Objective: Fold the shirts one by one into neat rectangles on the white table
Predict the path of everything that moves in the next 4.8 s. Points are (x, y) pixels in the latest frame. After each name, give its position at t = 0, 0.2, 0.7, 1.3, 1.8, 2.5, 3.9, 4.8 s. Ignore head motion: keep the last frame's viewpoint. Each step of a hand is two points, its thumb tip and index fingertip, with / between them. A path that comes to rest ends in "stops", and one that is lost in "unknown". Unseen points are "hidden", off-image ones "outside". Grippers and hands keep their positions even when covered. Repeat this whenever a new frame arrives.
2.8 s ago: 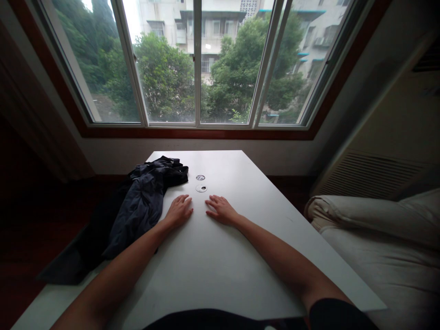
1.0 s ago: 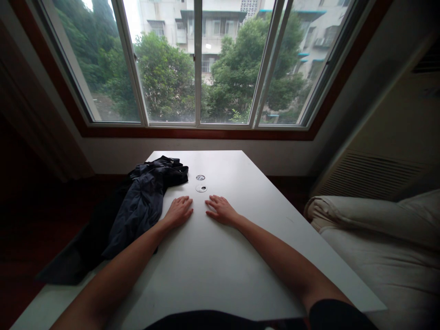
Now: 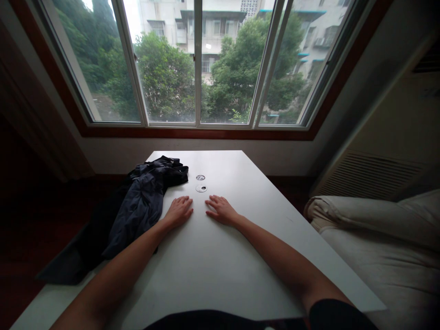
navy polo shirt with white trim: (140, 207) (140, 207) (140, 207) (140, 207) (140, 207) (148, 212) (187, 228) (189, 236)
left hand: (192, 210)/(194, 201) (192, 209)/(193, 201) (192, 209)/(193, 201) (192, 209)/(193, 201) (192, 210)/(193, 201) (150, 189)/(146, 191) (166, 195)/(166, 192) (169, 193)/(171, 199)

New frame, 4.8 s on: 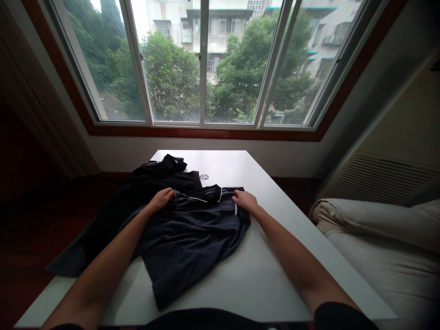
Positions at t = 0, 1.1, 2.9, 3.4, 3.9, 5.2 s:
navy polo shirt with white trim: (192, 234) (200, 227) (234, 136) (224, 184) (215, 227) (219, 224)
black garment: (124, 206) (151, 188) (130, 217) stops
left hand: (173, 191)/(175, 197) (152, 163)/(151, 161) (61, 31)/(85, 29) unknown
right hand: (234, 197)/(235, 197) (266, 187)/(265, 188) unknown

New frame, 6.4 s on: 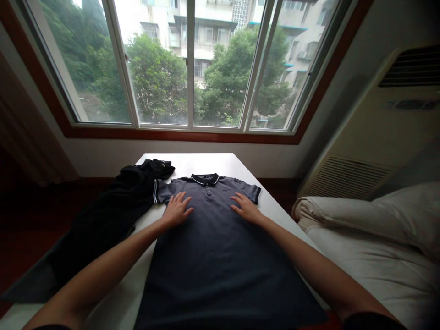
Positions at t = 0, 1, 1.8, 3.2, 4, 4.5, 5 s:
navy polo shirt with white trim: (212, 237) (200, 230) (215, 230) (217, 227) (212, 229) (211, 227) (212, 225)
left hand: (192, 209)/(191, 199) (168, 196)/(163, 192) (205, 236)/(209, 217) (251, 297)/(260, 275) (252, 296)/(261, 274) (253, 296)/(263, 272) (254, 295)/(264, 271)
right hand: (232, 206)/(231, 198) (205, 182)/(206, 178) (246, 187)/(248, 185) (251, 182)/(250, 181) (224, 190)/(226, 186) (230, 182)/(234, 179) (227, 177)/(225, 176)

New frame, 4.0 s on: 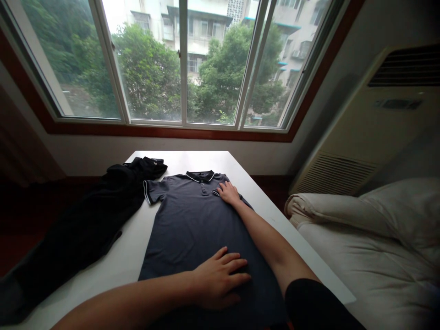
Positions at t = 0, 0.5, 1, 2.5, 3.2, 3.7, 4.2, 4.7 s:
left hand: (243, 304)/(253, 279) (245, 303)/(255, 275) (246, 302)/(256, 274) (253, 307)/(260, 277) (176, 195)/(176, 188) (161, 190)/(157, 181) (183, 186)/(183, 178) (189, 194)/(185, 188)
right hand: (217, 188)/(219, 184) (224, 180)/(227, 177) (220, 175)/(219, 175) (224, 189)/(227, 183) (225, 186)/(227, 182) (180, 200)/(179, 192) (178, 206)/(176, 200) (217, 193)/(217, 189)

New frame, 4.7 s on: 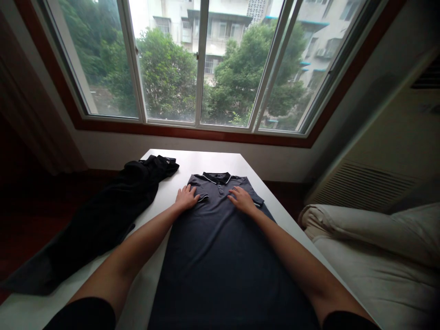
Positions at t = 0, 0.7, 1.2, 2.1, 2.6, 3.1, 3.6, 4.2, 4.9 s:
navy polo shirt with white trim: (220, 237) (211, 228) (211, 228) (212, 222) (213, 221) (209, 220) (203, 219) (205, 222) (205, 222)
left hand: (200, 195)/(196, 189) (193, 186)/(190, 180) (198, 188)/(199, 184) (281, 289)/(292, 285) (289, 304)/(298, 298) (260, 284)/(264, 280) (227, 298)/(235, 295) (251, 308)/(264, 277) (240, 280)/(247, 254)
right hand: (229, 197)/(229, 192) (229, 192)/(232, 187) (243, 192)/(240, 190) (241, 186)/(245, 182) (241, 181)/(242, 179) (231, 171)/(234, 168) (218, 169)/(218, 166) (212, 180)/(216, 174) (206, 183)/(210, 177)

